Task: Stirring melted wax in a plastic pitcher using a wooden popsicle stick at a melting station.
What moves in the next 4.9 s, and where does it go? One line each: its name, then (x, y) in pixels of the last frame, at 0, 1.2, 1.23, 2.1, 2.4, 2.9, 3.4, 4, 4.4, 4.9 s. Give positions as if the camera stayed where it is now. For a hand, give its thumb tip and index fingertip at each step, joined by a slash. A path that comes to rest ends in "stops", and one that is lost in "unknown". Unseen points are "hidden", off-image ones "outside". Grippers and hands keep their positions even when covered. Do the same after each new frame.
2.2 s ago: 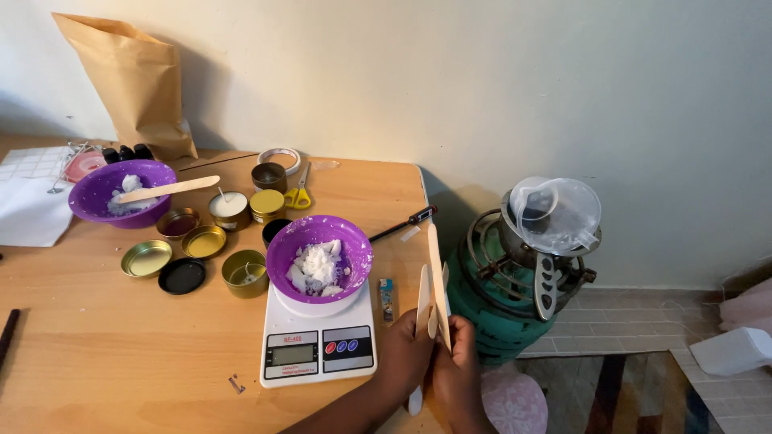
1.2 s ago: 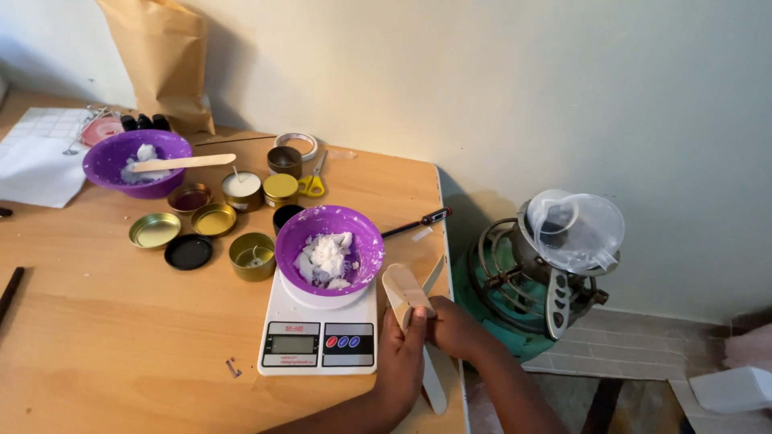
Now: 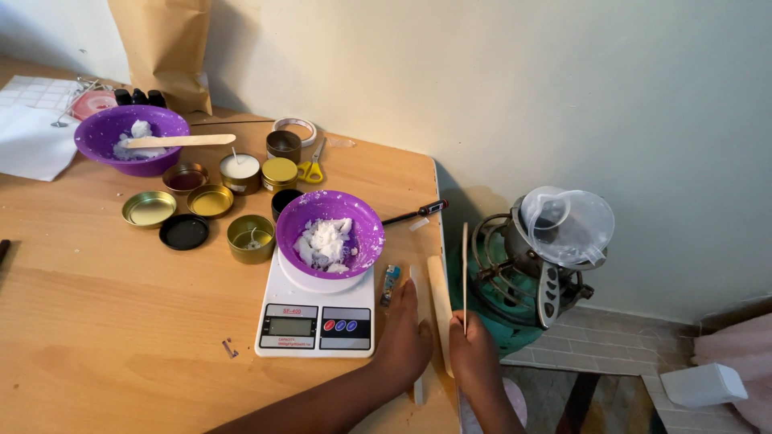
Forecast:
clear plastic pitcher: (568, 227) (568, 227) (568, 227) (568, 227) (568, 227) (568, 227) (631, 202) (585, 228) (587, 229) (583, 224)
wooden popsicle stick: (464, 278) (431, 292) (432, 292) (533, 345) (612, 347) (767, 305) (706, 207) (659, 216) (656, 220) (655, 213)
wooden popsicle stick: (442, 313) (420, 298) (420, 298) (456, 319) (456, 319) (456, 319) (456, 319) (456, 319) (443, 287) (419, 254)
wooden popsicle stick: (416, 334) (402, 310) (401, 310) (435, 333) (435, 333) (435, 333) (435, 333) (435, 333) (427, 293) (405, 265)
black digital probe thermometer: (415, 213) (415, 213) (415, 213) (415, 213) (415, 213) (415, 213) (415, 213) (415, 213) (431, 215) (415, 195)
left hand: (421, 323)/(407, 282) (430, 334)/(427, 296) (430, 335)/(426, 298) (493, 345)/(498, 314) (527, 253)/(529, 252) (538, 254)/(544, 261) (571, 232)/(578, 245) (461, 372)/(446, 351) (508, 358)/(445, 306) (610, 297)/(590, 279)
right hand: (455, 320)/(447, 321) (441, 324)/(432, 310) (441, 324)/(432, 309) (499, 316)/(478, 338) (562, 346)/(545, 331) (682, 306)/(672, 291) (683, 244)/(662, 238) (648, 252)/(626, 247) stops

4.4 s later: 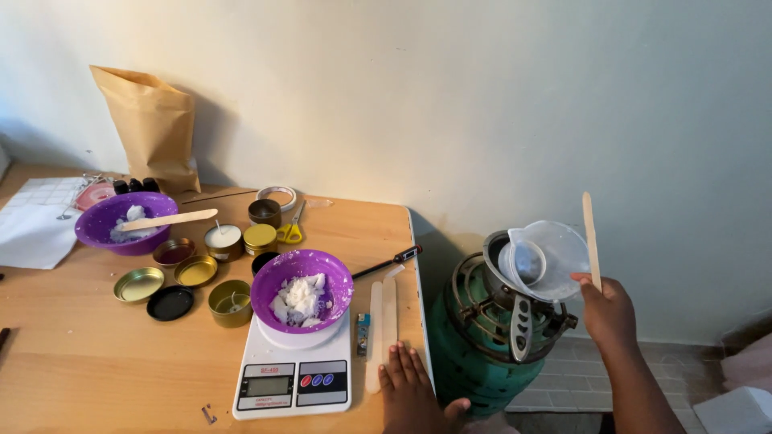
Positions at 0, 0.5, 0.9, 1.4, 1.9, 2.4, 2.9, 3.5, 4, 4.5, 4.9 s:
clear plastic pitcher: (546, 259) (540, 255) (546, 262) (533, 248) (532, 254) (535, 262) stops
wooden popsicle stick: (591, 245) (585, 239) (586, 238) (567, 236) (529, 246) (577, 262) (579, 274) (565, 279) (540, 259) (541, 260) (541, 267)
wooden popsicle stick: (390, 330) (383, 302) stops
wooden popsicle stick: (374, 338) (370, 314) stops
black digital probe thermometer: (387, 263) (378, 245) stops
left hand: (473, 398)/(411, 350) (547, 323)/(531, 308) (521, 290)/(523, 291) (511, 267)/(508, 260) (498, 258)/(500, 272) (495, 254)/(492, 278) (493, 256)/(501, 277) (495, 257)/(507, 276) (495, 256)/(496, 283) (497, 257)/(499, 282) (498, 256)/(503, 281)
right hand: (588, 277)/(571, 277) (580, 275)/(564, 273) (570, 271)/(555, 267) (534, 258)/(527, 248) (507, 275)/(503, 261) (569, 296)/(562, 289) (579, 318)/(583, 315) (555, 300)/(566, 293) (539, 275)/(540, 258) (542, 274)/(544, 258) (542, 278)/(543, 264)

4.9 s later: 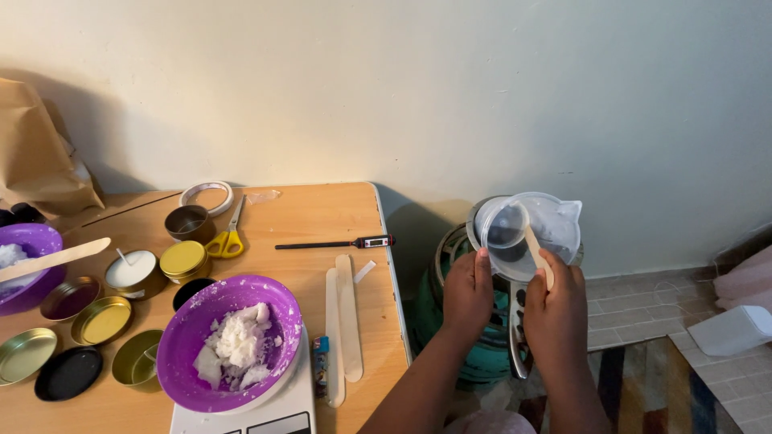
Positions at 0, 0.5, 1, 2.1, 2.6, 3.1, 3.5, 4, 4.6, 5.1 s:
clear plastic pitcher: (528, 236) (524, 235) (521, 232) (520, 235) (524, 235) (522, 235) (522, 235) (523, 236) (528, 232) (528, 218)
wooden popsicle stick: (538, 256) (545, 256) (516, 243) (526, 236) (526, 244) (534, 241) (523, 235) (524, 237) (520, 255) (573, 258)
left hand: (482, 251)/(492, 278) (475, 251)/(480, 281) (467, 249)/(497, 261) (466, 250)/(494, 270) (469, 248)/(489, 277) (470, 250)/(487, 279) (472, 250)/(486, 281) (476, 250)/(488, 280) (479, 252)/(491, 281) (508, 269)/(495, 266)
right hand: (541, 273)/(540, 250) (563, 269)/(560, 250) (534, 251)/(532, 239) (550, 231)/(533, 226) (541, 236)/(528, 236) (540, 240)/(534, 239) (532, 223)/(536, 225) (523, 232)/(528, 230) (519, 252)/(510, 238) (575, 277)/(577, 262)

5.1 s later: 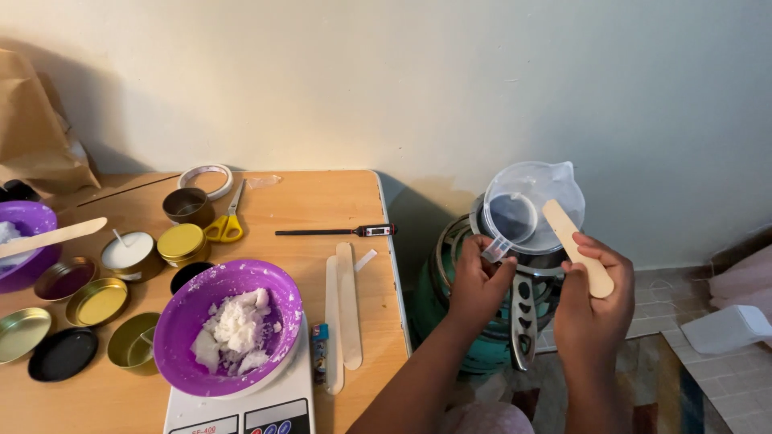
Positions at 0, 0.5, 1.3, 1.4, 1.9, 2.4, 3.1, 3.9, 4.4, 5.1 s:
clear plastic pitcher: (533, 209) (534, 205) (527, 211) (525, 210) (517, 213) (520, 213) (538, 203) (538, 206) (538, 222) (543, 228)
wooden popsicle stick: (578, 248) (622, 261) (602, 256) (593, 252) (581, 250) (580, 255) (590, 267) (576, 275) (555, 279) (563, 275)
left hand: (511, 259)/(498, 255) (498, 237)/(487, 223) (488, 219)/(490, 226) (486, 218)/(491, 222) (483, 221)/(481, 222) (494, 227)/(487, 230) (505, 233)/(494, 219) (494, 234)/(491, 223) (484, 231)/(479, 243) (483, 230)/(483, 256)
right hand: (580, 267)/(582, 253) (631, 282)/(642, 270) (607, 283)/(628, 276) (598, 281)/(620, 272) (588, 279)/(607, 269) (585, 281)/(606, 273) (597, 287)/(617, 283) (589, 288)/(600, 283) (567, 287)/(562, 280) (565, 283)/(571, 281)

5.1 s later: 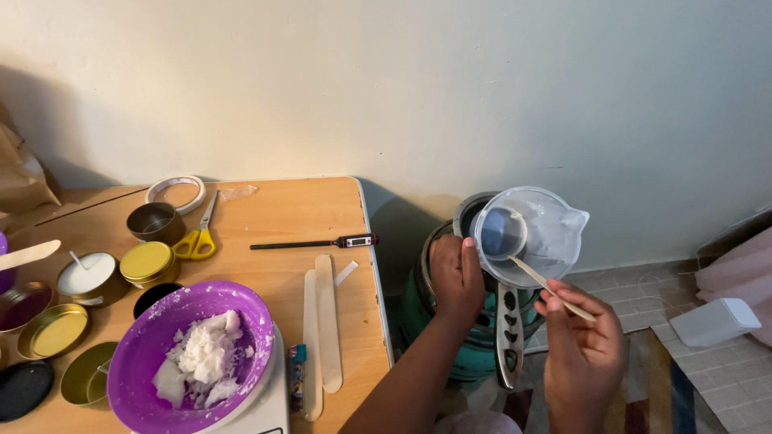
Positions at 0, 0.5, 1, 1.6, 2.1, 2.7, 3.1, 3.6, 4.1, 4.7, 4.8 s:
wooden popsicle stick: (551, 288) (524, 255) (525, 265) (531, 267) (544, 262) (527, 257) (531, 258) (530, 249) (530, 248) (521, 252) (519, 251)
right hand: (554, 297)/(560, 295) (542, 259)/(542, 250) (539, 265)/(537, 265) (538, 279)/(548, 267) (557, 271)/(568, 264) (548, 291)/(546, 264) (550, 288)/(553, 269) (545, 279)/(540, 260) (538, 269)/(541, 256) (523, 279)/(524, 265) (521, 280)/(522, 265)

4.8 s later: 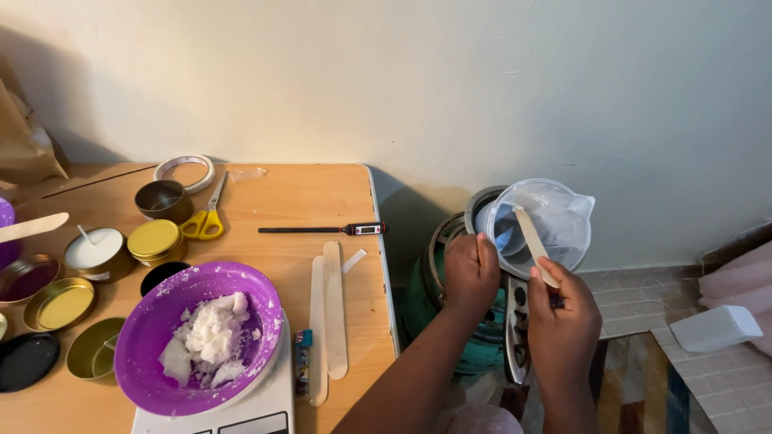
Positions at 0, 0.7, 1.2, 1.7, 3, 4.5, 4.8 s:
clear plastic pitcher: (537, 229) (538, 228) (538, 228) (538, 229) (531, 226) (532, 210) (535, 214)
wooden popsicle stick: (536, 246) (527, 249) (526, 243) (526, 247) (534, 236) (568, 247) (574, 258)
left hand: (485, 234)/(482, 271) (484, 234)/(482, 269) (484, 235)/(482, 270) (482, 235)/(484, 268) (473, 233)/(479, 270) (489, 256)/(486, 254) (486, 254)/(488, 252)
right hand: (536, 275)/(538, 260) (528, 274)/(531, 259) (523, 272)/(529, 256) (525, 275)/(529, 259) (553, 260)/(558, 248) (577, 280)/(584, 272) (586, 289)/(593, 282)

